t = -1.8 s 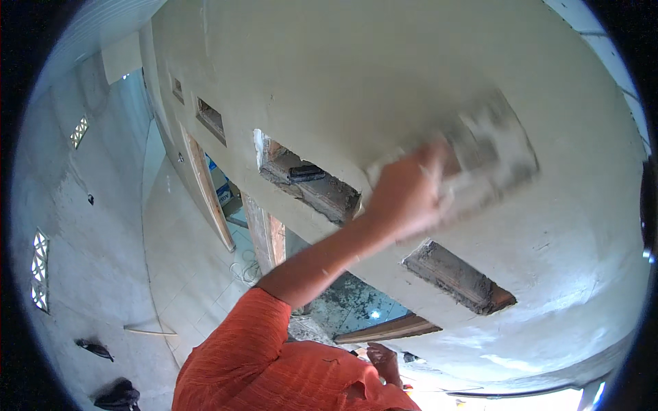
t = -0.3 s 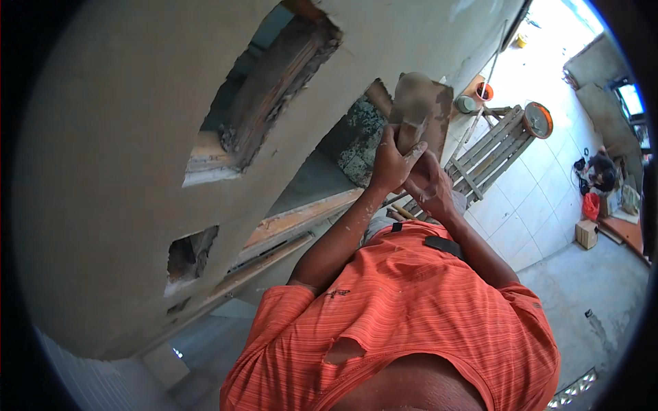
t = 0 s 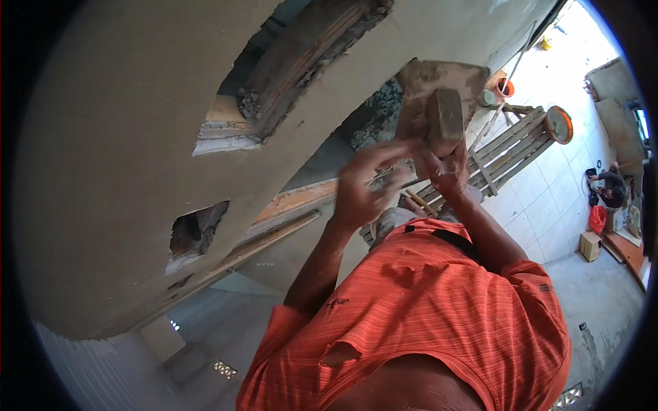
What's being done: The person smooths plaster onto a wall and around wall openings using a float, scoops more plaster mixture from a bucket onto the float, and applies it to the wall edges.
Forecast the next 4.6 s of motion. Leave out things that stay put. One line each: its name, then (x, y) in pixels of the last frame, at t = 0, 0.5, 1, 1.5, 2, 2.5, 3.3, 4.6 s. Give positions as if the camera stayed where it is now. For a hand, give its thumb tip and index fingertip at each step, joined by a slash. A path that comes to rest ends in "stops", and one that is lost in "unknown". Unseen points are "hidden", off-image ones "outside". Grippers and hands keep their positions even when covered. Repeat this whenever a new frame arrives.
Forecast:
rectangular plastering float with handle: (440, 108) (295, 169) (419, 59) (356, 79) (413, 90) (391, 64) (349, 88) (362, 68)
left hand: (402, 168)/(399, 152) (314, 229)/(320, 230) (340, 258)/(344, 259) (330, 239)/(333, 240) (336, 236)/(338, 237) (336, 236)/(339, 236) (343, 237)/(346, 238) (340, 281)/(344, 282)
right hand: (423, 145)/(439, 123) (303, 189)/(301, 169) (405, 73)/(417, 63) (349, 94)/(353, 87) (408, 104)/(418, 96) (396, 80)/(403, 68) (359, 112)/(358, 95) (369, 84)/(387, 76)

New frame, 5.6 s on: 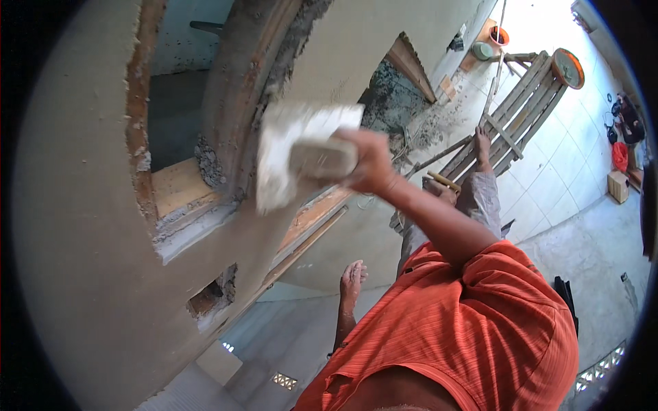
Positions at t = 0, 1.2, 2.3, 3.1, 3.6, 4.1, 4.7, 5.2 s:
rectangular plastering float with handle: (306, 154) (329, 85) (325, 135) (357, 44) (321, 24) outside outside outside
left hand: (356, 265)/(361, 262) (344, 254)/(349, 253) (347, 248)/(351, 246) (348, 238)/(352, 236) (353, 242)/(357, 241) (353, 232)/(357, 230) (365, 234)/(368, 233) (372, 227)/(376, 226)
right hand: (326, 171)/(330, 146) (350, 103)/(361, 87) (355, 161)/(360, 129) (369, 67)/(374, 48) (345, 59)/(371, 23) (365, 55)/(402, 22) outside outside

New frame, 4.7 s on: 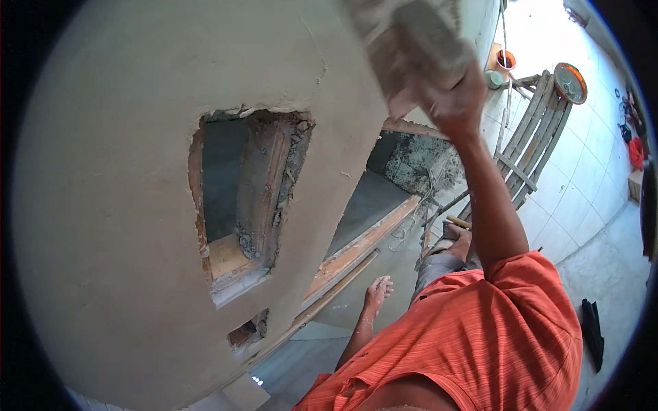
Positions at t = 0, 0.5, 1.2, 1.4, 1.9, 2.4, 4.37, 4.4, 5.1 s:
rectangular plastering float with handle: (406, 46) (415, 20) (356, 4) (432, 17) (429, 27) (354, 73) (425, 112) (419, 109) (355, 215)
left hand: (385, 280)/(389, 279) (391, 274)/(395, 273) (398, 272)/(403, 271) (399, 272)/(403, 271) (389, 273)/(394, 272) (383, 272)/(387, 271) (386, 269)/(390, 266) (387, 270)/(390, 268) (389, 287)/(393, 286)
right hand: (412, 70)/(444, 47) (408, 31)/(437, 9) (351, 1)/outside (419, 30)/(446, 15) (424, 28)/(445, 20) (375, 99)/(389, 76) (418, 129)/(422, 113) (421, 119)/(424, 104) (372, 233)/(375, 209)

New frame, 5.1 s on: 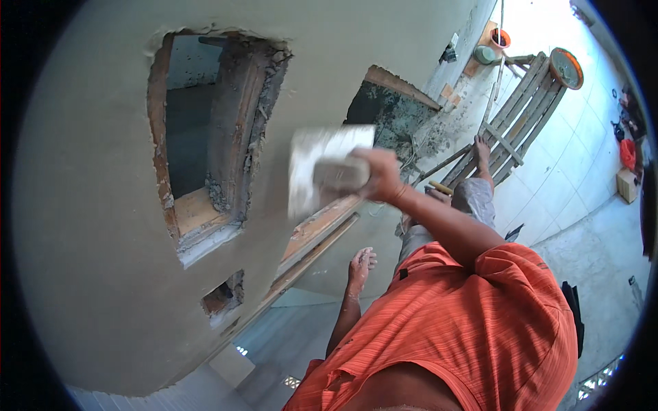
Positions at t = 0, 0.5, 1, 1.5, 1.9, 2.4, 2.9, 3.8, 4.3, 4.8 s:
rectangular plastering float with handle: (329, 170) (310, 104) (379, 61) (289, 234) (308, 163) (362, 65) (313, 147) (403, 132) (320, 85) (368, 111)
left hand: (367, 251)/(372, 249) (375, 249)/(380, 248) (369, 243)/(374, 241) (369, 261)/(375, 259) (371, 256)/(376, 254) (364, 262)/(368, 261) (361, 250)/(366, 248) (354, 218)/(358, 218) (365, 226)/(368, 224) (363, 233)/(366, 232)
right hand: (347, 189)/(350, 163) (335, 126)/(320, 117) (379, 80)/(383, 66) (313, 245)/(300, 226) (328, 178)/(323, 159) (361, 82)/(379, 69) (338, 173)/(333, 142) (414, 149)/(424, 132) (337, 106)/(344, 80) (372, 105)/(371, 103)

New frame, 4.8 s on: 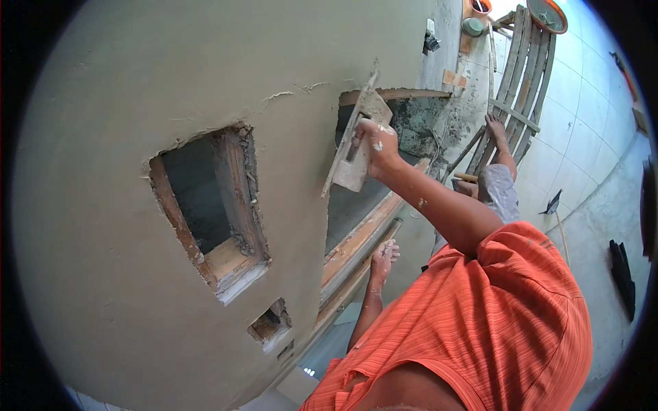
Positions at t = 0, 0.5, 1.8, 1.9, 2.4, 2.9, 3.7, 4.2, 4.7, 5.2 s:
rectangular plastering float with handle: (354, 136) (255, 214) (272, 211) (262, 192) (323, 192) (401, 140) (554, 153) (532, 111) (507, 92) (471, 109)
left hand: (391, 243)/(395, 242) (389, 245)/(394, 243) (390, 242)/(395, 240) (390, 239)/(395, 237) (394, 239)/(399, 238) (385, 221)/(391, 221) (399, 190)/(405, 190) (412, 210)/(416, 207) (434, 232)/(437, 229) (464, 237)/(463, 234)
right hand: (355, 129)/(355, 126) (299, 222)/(284, 189) (316, 220)/(301, 190) (308, 203)/(295, 164) (358, 208)/(347, 176) (415, 158)/(414, 133) (552, 173)/(558, 169) (538, 131)/(542, 120) (508, 111)/(498, 95) (478, 120)/(460, 111)

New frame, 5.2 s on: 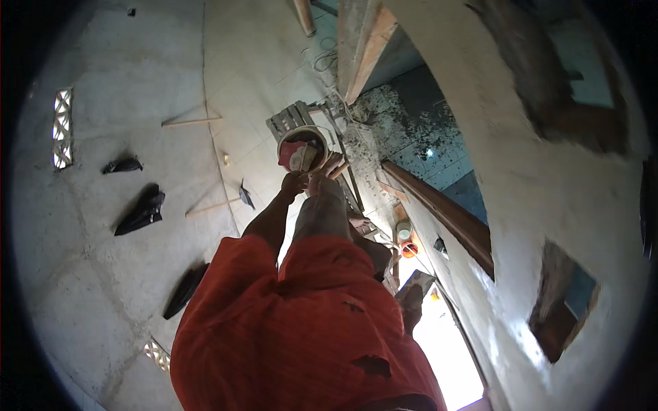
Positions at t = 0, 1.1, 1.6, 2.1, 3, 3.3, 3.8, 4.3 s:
rectangular plastering float with handle: (414, 289) (412, 256) (407, 267) (356, 288) (290, 254) (297, 259) (309, 273) (334, 294)
brownish bucket holding red scraper: (302, 150) (304, 146) (361, 147) (410, 193) (387, 261) (382, 278) (378, 281) (378, 281)
left hand: (306, 178)/(308, 176) (308, 150)/(303, 146) (367, 160)/(361, 157) (405, 197)/(398, 189) (379, 255)/(376, 251) (375, 271)/(373, 266) (386, 263)/(386, 258) (408, 218)/(404, 211)
right hand: (407, 288)/(417, 278) (408, 267)/(417, 262) (396, 274)/(408, 273) (347, 288)/(353, 293) (288, 253)/(284, 259) (293, 257)/(290, 262) (308, 274)/(304, 278) (331, 299)/(335, 291)

